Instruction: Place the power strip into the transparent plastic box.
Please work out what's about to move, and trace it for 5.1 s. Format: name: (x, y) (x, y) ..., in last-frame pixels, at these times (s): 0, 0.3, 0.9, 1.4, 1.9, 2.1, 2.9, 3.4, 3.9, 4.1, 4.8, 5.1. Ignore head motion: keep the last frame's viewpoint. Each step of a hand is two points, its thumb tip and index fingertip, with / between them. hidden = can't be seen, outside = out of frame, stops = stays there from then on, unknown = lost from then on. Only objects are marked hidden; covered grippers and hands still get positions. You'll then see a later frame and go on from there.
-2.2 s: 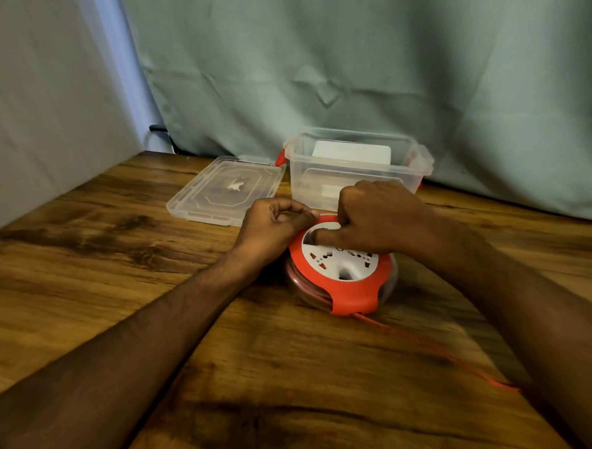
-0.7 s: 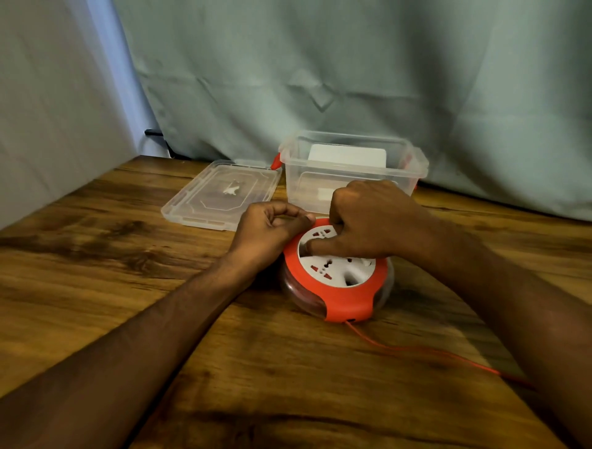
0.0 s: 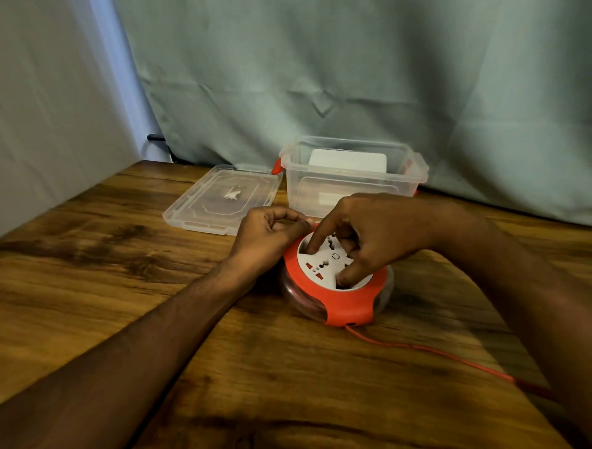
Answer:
right hand: (334, 281)/(303, 250) (319, 280)/(308, 243) (302, 248)/(341, 230) (339, 280)/(305, 252) (313, 273)/(311, 237) (302, 264)/(333, 239) (336, 262)/(310, 247) (328, 280)/(302, 246) (312, 273)/(312, 237) (307, 268)/(326, 240) (321, 253)/(325, 243) (335, 276)/(308, 248)

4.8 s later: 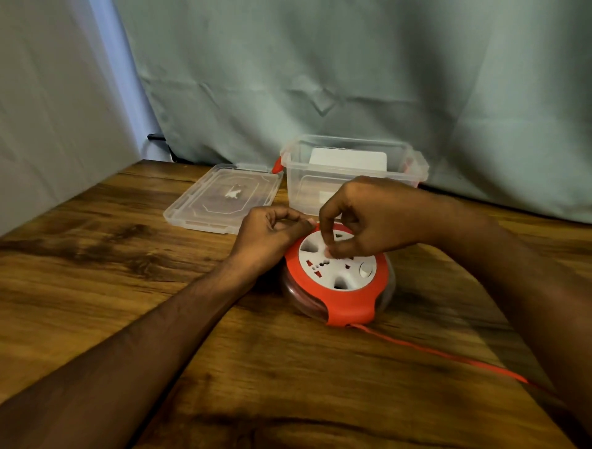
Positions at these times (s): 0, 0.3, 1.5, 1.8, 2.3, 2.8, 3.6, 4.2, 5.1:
right hand: (322, 252)/(326, 242) (336, 275)/(309, 246) (307, 246)/(348, 236) (342, 267)/(310, 244) (316, 278)/(310, 240) (302, 255)/(350, 237) (337, 263)/(314, 241) (343, 281)/(302, 258) (305, 268)/(332, 239)

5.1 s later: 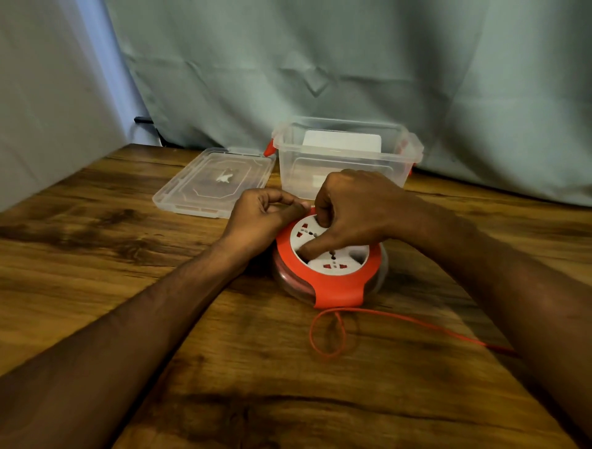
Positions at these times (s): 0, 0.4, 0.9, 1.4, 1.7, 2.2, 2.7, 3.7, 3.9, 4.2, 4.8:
right hand: (297, 250)/(325, 221) (291, 225)/(338, 209) (327, 241)/(308, 228) (320, 260)/(299, 231) (310, 264)/(302, 232) (291, 233)/(337, 218) (322, 251)/(297, 224) (297, 254)/(328, 227) (293, 235)/(336, 218) (314, 243)/(321, 231) (327, 264)/(297, 235)

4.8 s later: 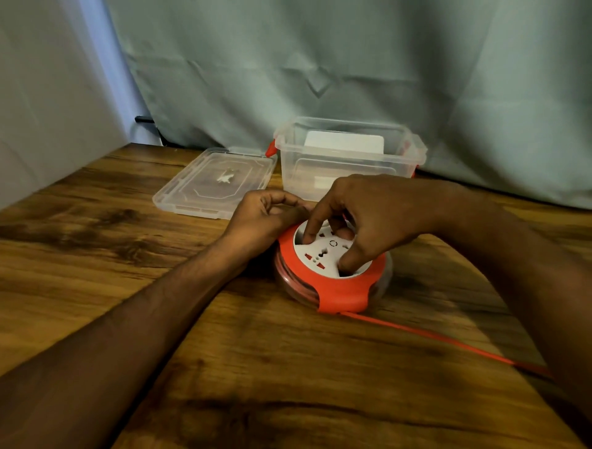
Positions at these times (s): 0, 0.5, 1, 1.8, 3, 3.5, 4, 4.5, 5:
right hand: (330, 267)/(299, 237) (303, 266)/(323, 233) (298, 235)/(343, 223) (332, 272)/(295, 239) (304, 240)/(335, 222) (331, 275)/(294, 242) (303, 262)/(319, 229) (305, 239)/(332, 230) (338, 254)/(329, 224)

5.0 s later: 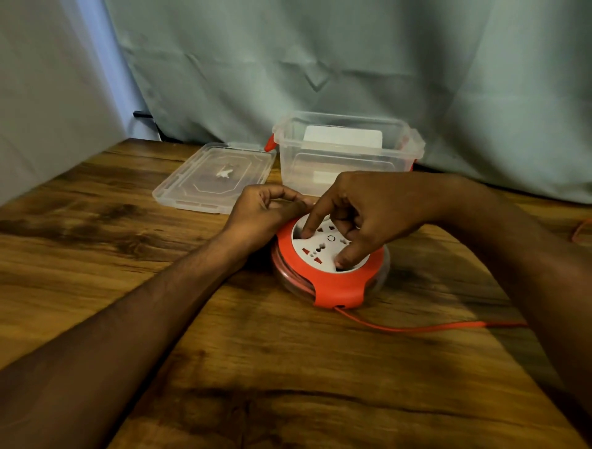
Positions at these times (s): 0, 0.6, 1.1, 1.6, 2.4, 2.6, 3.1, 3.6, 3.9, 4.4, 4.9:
right hand: (336, 247)/(328, 218) (307, 260)/(306, 226) (289, 237)/(335, 220) (323, 257)/(298, 233) (292, 245)/(334, 220) (293, 230)/(340, 218) (328, 260)/(297, 235) (313, 260)/(295, 225) (306, 261)/(296, 224) (293, 245)/(320, 224) (292, 220)/(326, 209)

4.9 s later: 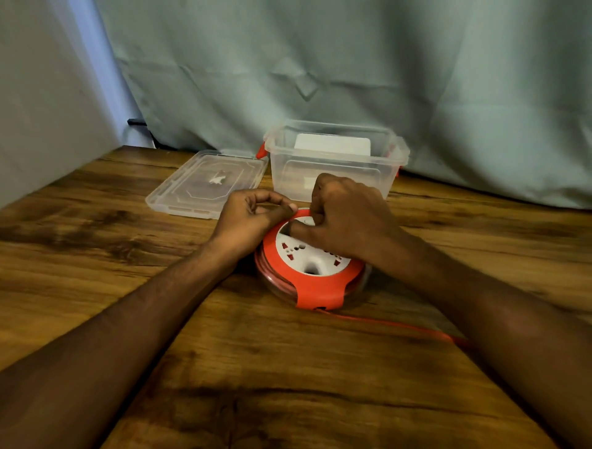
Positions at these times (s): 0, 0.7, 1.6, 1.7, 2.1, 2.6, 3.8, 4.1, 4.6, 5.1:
right hand: (281, 225)/(313, 214) (293, 260)/(299, 229) (291, 246)/(311, 231) (311, 268)/(303, 238) (303, 268)/(286, 232) (281, 256)/(314, 231) (304, 268)/(285, 232) (292, 260)/(302, 231) (278, 233)/(309, 210) (315, 267)/(285, 233)

